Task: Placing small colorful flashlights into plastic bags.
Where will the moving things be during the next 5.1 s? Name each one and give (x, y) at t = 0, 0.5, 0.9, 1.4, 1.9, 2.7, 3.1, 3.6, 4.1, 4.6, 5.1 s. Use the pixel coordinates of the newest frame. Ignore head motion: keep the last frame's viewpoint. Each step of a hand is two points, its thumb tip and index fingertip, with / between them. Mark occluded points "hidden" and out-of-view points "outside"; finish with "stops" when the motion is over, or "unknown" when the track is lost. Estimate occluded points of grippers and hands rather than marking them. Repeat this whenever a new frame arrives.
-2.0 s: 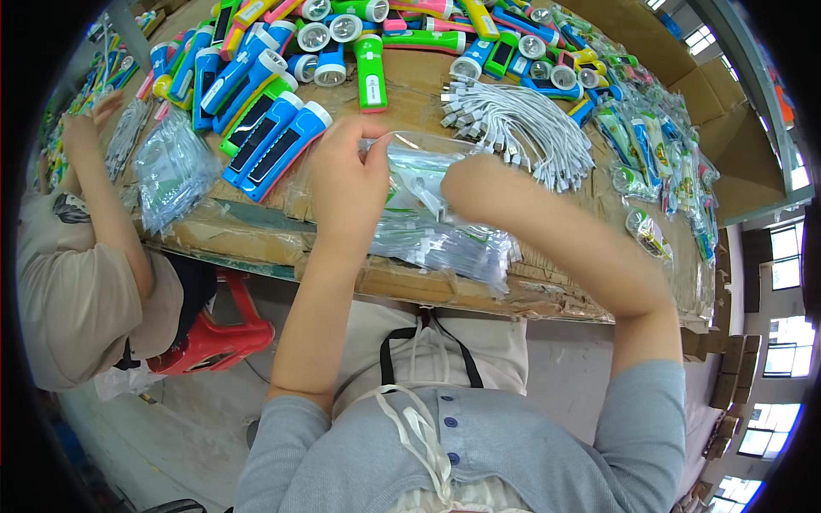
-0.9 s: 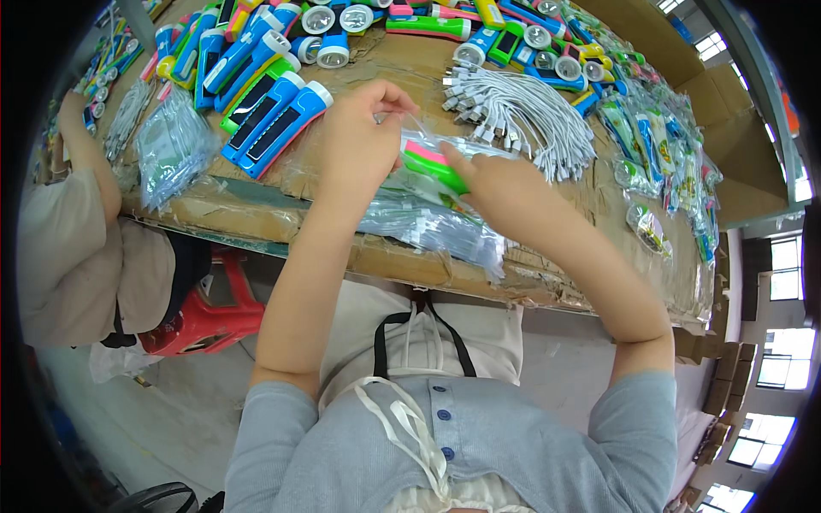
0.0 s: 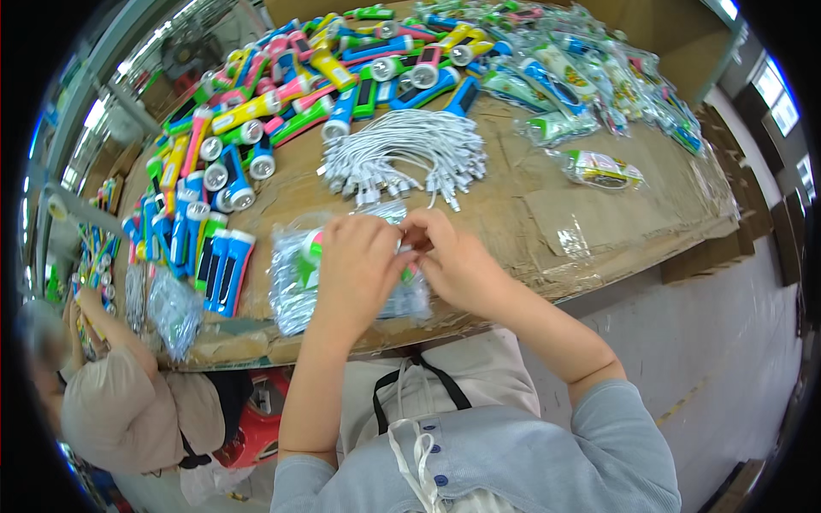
green and pink flashlight: (357, 260) (561, 195) (573, 142) (593, 159) stops
clear printed plastic bag: (359, 259) (561, 195) (574, 142) (593, 159) stops
clear printed plastic bag: hidden (363, 245) (363, 245) (363, 248) (360, 247) (364, 253) (353, 255) (324, 238) (347, 230) (328, 247) (322, 252)
short white USB cable: hidden hidden hidden hidden hidden hidden hidden (402, 159) (383, 83) (322, 201) hidden
left hand: (406, 252)/(395, 238) (336, 235)/(331, 223) (344, 239)/(337, 223) (357, 234)/(350, 229) (355, 232)/(349, 230) (351, 242)/(349, 238) (341, 257)/(334, 251) (327, 276)/(311, 271) (319, 241)/(318, 235) (286, 239)/(287, 242) (301, 262)/(301, 259)
right hand: (411, 252)/(414, 225) (590, 214)/(598, 178) (575, 152)/(589, 112) (376, 230)/(375, 221) (372, 203)/(369, 182) (365, 233)/(364, 229) (358, 226)/(358, 224) (386, 162)/(395, 150) (350, 88)/(368, 85) (345, 225)/(346, 218) (257, 248)/(250, 223)

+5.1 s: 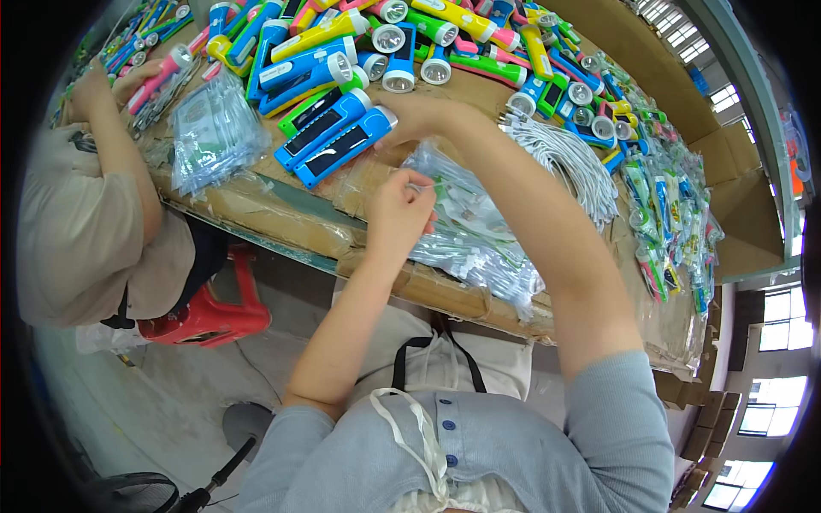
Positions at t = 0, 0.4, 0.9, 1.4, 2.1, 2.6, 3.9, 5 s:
blue and pink flashlight: (346, 145) (438, 82) (504, 197) (510, 204) (634, 247) (639, 261) stops
clear printed plastic bag: (464, 199) (471, 199) (490, 205) (510, 205) (635, 248) (639, 261) stops
clear printed plastic bag: hidden hidden hidden hidden (478, 219) (478, 219) (476, 212) (447, 254)
short white USB cable: hidden hidden (545, 288) (545, 288) (545, 288) (545, 288) (545, 288) (555, 307)
left hand: (433, 191)/(429, 187) (431, 184)/(426, 184) (453, 167)/(446, 168) (447, 164)/(446, 134) (475, 182)/(479, 169) (453, 197)/(458, 182) (464, 251)/(463, 242) (413, 210)/(394, 206)
right hand: (377, 139)/(377, 109) (404, 102)/(440, 44) (481, 214)/(476, 171) (556, 203)/(568, 176) (661, 262)/(666, 262) (592, 213)/(597, 199) (492, 203)/(493, 200) (564, 334)/(574, 325)

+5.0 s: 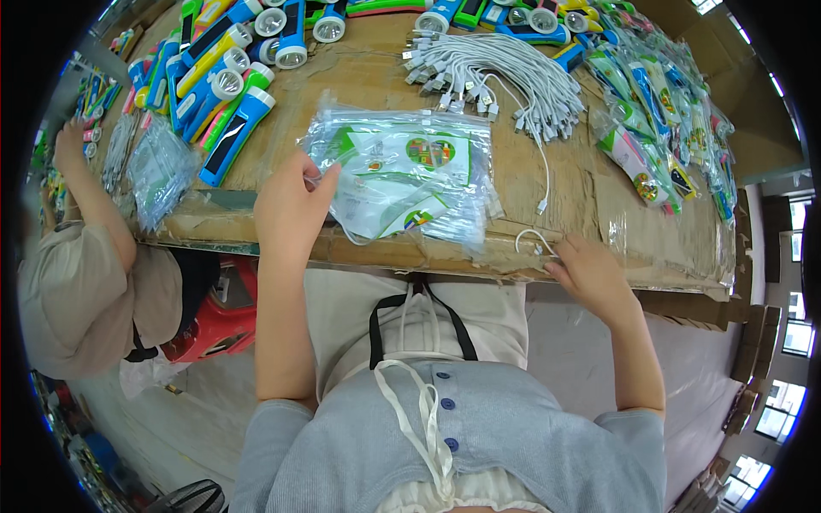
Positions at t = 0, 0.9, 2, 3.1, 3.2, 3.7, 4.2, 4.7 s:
blue and green flashlight: (236, 136) (236, 136) (393, 145) (431, 166) (485, 181) (625, 149) stops
clear printed plastic bag: (385, 205) (391, 168) (400, 175) (439, 168) (494, 185) (625, 149) stops
short white USB cable: (531, 237) (322, 174) hidden hidden hidden hidden hidden hidden
left hand: (329, 172)/(311, 175) (334, 145)/(331, 157) (338, 131)/(334, 142) (494, 177)/(493, 173) (478, 164)/(481, 159) (390, 138)/(393, 125) (410, 134)/(409, 130) (418, 140)/(413, 136)
right hand: (555, 267)/(566, 254) (297, 104)/(286, 100) (392, 178)/(373, 104) (501, 190)/(525, 175) (549, 188)/(571, 187) (615, 179)/(627, 150) (442, 142)/(441, 131) (481, 134)/(491, 126)

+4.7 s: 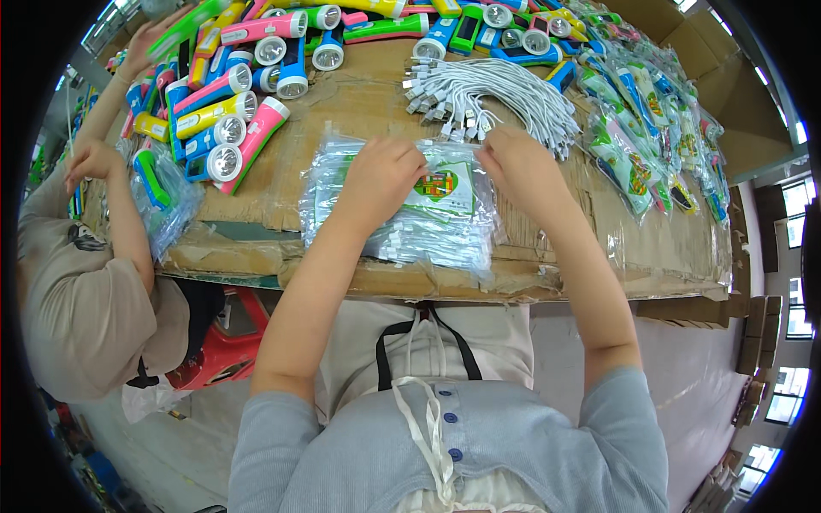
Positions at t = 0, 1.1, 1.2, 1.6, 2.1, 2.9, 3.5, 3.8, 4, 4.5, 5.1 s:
blue and yellow flashlight: (213, 139) (213, 139) (213, 139) (213, 139) (213, 139) (200, 146) (426, 297) (422, 246) (448, 136) (402, 162) (378, 168)
clear printed plastic bag: (423, 183) (406, 216) (400, 210) (411, 188) (401, 177) (407, 202) (418, 200) (400, 198) (405, 185) (398, 184) (374, 166)
short white USB cable: hidden (477, 121) (503, 124) (585, 58) (387, 172) (396, 270) (383, 259) hidden hidden hidden hidden
left hand: (422, 170)/(418, 167) (401, 268)/(396, 259) (398, 258)/(388, 247) (362, 181)/(348, 172) (341, 160)/(348, 142) (362, 176)/(357, 164) (358, 174)/(353, 164) (356, 168)/(351, 166) (357, 166)/(357, 166) (347, 155)/(351, 142) (295, 136)/(299, 122)
right hand: (483, 162)/(492, 154) (472, 129)/(481, 118) (499, 132)/(505, 121) (575, 41)/(559, 34) (413, 190)/(415, 185) (251, 163)/(210, 167) (422, 315)/(380, 270) (430, 269)/(409, 210) (399, 135)/(423, 73) (394, 200)/(381, 142) (424, 214)/(429, 175)

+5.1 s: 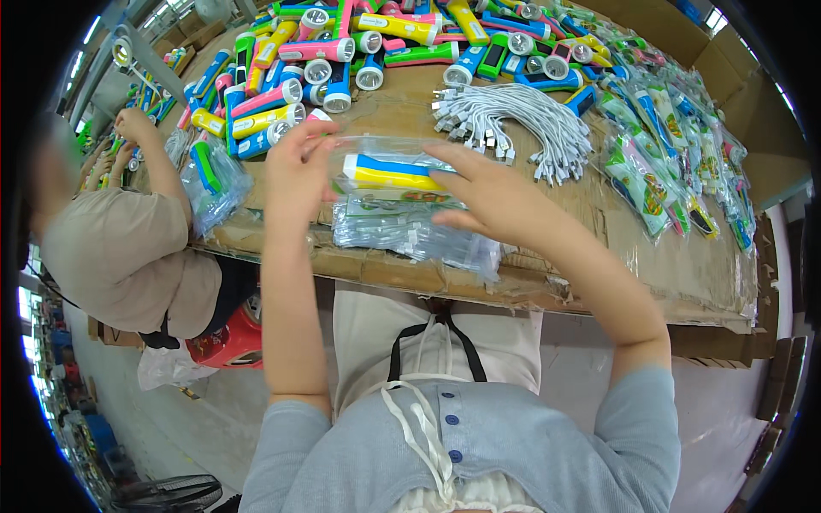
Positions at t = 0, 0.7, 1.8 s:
blue and yellow flashlight: (398, 173) (416, 183) (642, 165)
clear printed plastic bag: (398, 173) (416, 183) (642, 166)
left hand: (332, 142)/(336, 132) (405, 165)/(399, 145) (437, 167)/(433, 164)
right hand: (436, 215)/(444, 183) (444, 170)/(450, 151) (621, 166)/(637, 140)

